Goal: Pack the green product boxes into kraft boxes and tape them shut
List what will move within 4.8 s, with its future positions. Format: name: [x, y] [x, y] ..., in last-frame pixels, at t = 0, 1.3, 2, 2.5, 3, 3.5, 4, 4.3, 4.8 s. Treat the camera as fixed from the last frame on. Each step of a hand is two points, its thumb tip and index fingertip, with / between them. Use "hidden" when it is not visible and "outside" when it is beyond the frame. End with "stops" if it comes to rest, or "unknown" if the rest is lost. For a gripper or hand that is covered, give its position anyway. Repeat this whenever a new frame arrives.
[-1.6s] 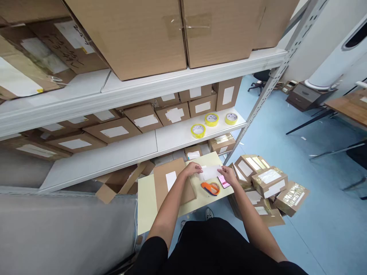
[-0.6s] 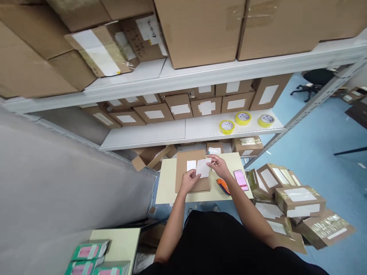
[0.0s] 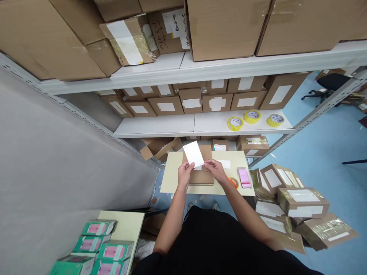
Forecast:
white adhesive label: [193, 154] [203, 167] [188, 159] [146, 153] [134, 158] [176, 155] [191, 159] [196, 161] [196, 162]
left hand: [195, 162]/[194, 162] [196, 164]/[202, 167] [182, 157]/[186, 158] [140, 153]/[144, 155] [131, 160]/[134, 161] [174, 165]/[173, 159] [188, 163]/[185, 164] [191, 165]/[191, 165] [192, 166]/[192, 165]
right hand: [204, 164]/[204, 164] [205, 170]/[206, 171] [195, 161]/[198, 163] [169, 151]/[174, 150] unknown

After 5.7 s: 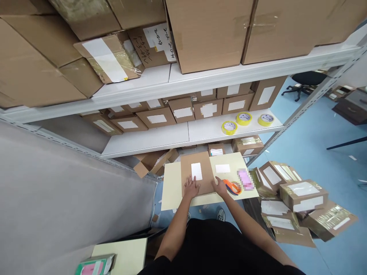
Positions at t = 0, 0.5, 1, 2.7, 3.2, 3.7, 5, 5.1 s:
white adhesive label: [197, 171] [188, 172] hidden hidden hidden hidden hidden hidden
taped kraft box: [197, 173] [192, 174] [185, 173] [355, 259] [294, 255] stops
left hand: [199, 185]/[195, 177] [193, 185]/[186, 177] [172, 188]/[170, 177] outside outside unknown
right hand: [212, 181]/[214, 177] [200, 185]/[203, 178] [188, 186]/[195, 177] outside outside outside [234, 186]/[234, 180] [233, 187]/[233, 183]

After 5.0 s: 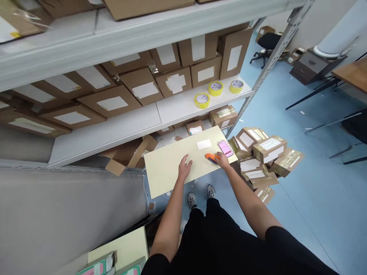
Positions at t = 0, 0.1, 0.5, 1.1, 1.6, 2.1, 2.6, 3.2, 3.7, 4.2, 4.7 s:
orange and blue tape dispenser: [213, 158] [213, 158] [213, 159] [198, 153] [170, 165] [158, 171] [165, 163] [191, 126] [179, 107] [179, 107] [175, 109]
left hand: [191, 160]/[188, 154] [195, 160]/[192, 155] [201, 162]/[200, 159] [183, 148]/[185, 145] [162, 172]/[169, 167] [147, 166]/[163, 167] [159, 155]/[166, 155] [165, 128]/[146, 109] [151, 133]/[136, 121] [146, 144]/[129, 131] [121, 193]/[101, 189]
right hand: [215, 158]/[215, 153] [215, 159]/[215, 155] [213, 164]/[213, 160] [199, 158]/[200, 151] [180, 168]/[183, 162] [171, 171]/[174, 165] [176, 164]/[178, 158] [192, 133]/[194, 128] [183, 111]/[182, 107] [178, 117]/[176, 107] [149, 146]/[141, 136]

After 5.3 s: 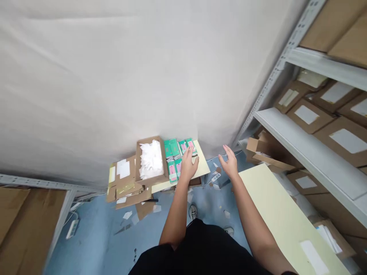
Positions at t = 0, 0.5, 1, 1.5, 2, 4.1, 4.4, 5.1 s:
green product box: [175, 147] [175, 147] [175, 147] [176, 146] [177, 144] [280, 201] [283, 199] [284, 201]
left hand: [198, 157]/[194, 147] [165, 154]/[161, 147] [179, 156]/[176, 152] [179, 155]/[179, 150] [178, 153]/[174, 146] [277, 202]/[280, 197] [280, 205]/[281, 197] [280, 204]/[289, 199]
right hand: [221, 155]/[223, 145] [183, 148]/[183, 139] [185, 147]/[185, 143] [180, 151]/[179, 150] [180, 149]/[180, 144] [278, 203]/[285, 201] [293, 202]/[289, 201] [290, 203]/[291, 202]

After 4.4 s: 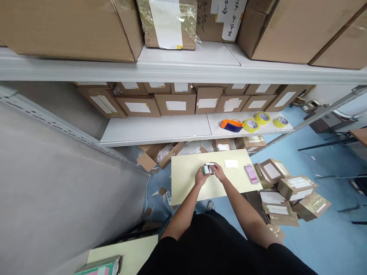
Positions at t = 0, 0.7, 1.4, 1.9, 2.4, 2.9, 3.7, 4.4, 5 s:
green product box: [208, 170] [209, 169] [208, 170] [208, 169] [207, 169] [219, 177] stops
white tumbler with metal lid: hidden hidden [209, 169] [209, 168] [228, 155] [225, 156] [232, 149] [228, 151] [225, 153]
left hand: [211, 174]/[205, 168] [210, 175]/[208, 165] [209, 176]/[208, 166] [211, 176]/[208, 165] [213, 179]/[206, 162] [230, 161]/[218, 140] [240, 149]/[214, 129] [237, 149]/[213, 126] [232, 147]/[214, 128]
right hand: [211, 165]/[209, 165] [210, 165]/[209, 162] [211, 171]/[210, 168] [208, 173]/[211, 167] [227, 152]/[231, 146] [226, 150]/[229, 145] [232, 169]/[236, 142] [228, 169]/[236, 142] [228, 169]/[233, 143]

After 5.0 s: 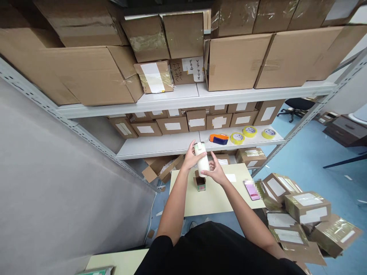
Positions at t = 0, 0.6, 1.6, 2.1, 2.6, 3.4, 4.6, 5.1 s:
green product box: [200, 183] [200, 183] [201, 182] [201, 180] [200, 178] [200, 179] [174, 172] [171, 170]
white tumbler with metal lid: [202, 159] [203, 159] [199, 172] [201, 179] hidden hidden hidden hidden
left hand: [205, 153]/[193, 139] [203, 152]/[193, 141] [199, 171]/[197, 164] [203, 184]/[201, 175] [201, 179]/[198, 175] [197, 182]/[200, 179] [175, 173]/[172, 170] [183, 167]/[181, 162]
right hand: [202, 172]/[211, 151] [202, 171]/[210, 152] [204, 181]/[204, 184] [205, 180]/[204, 183] [204, 179]/[204, 179] [204, 181]/[205, 178] [177, 173]/[178, 173] [202, 170]/[203, 167]

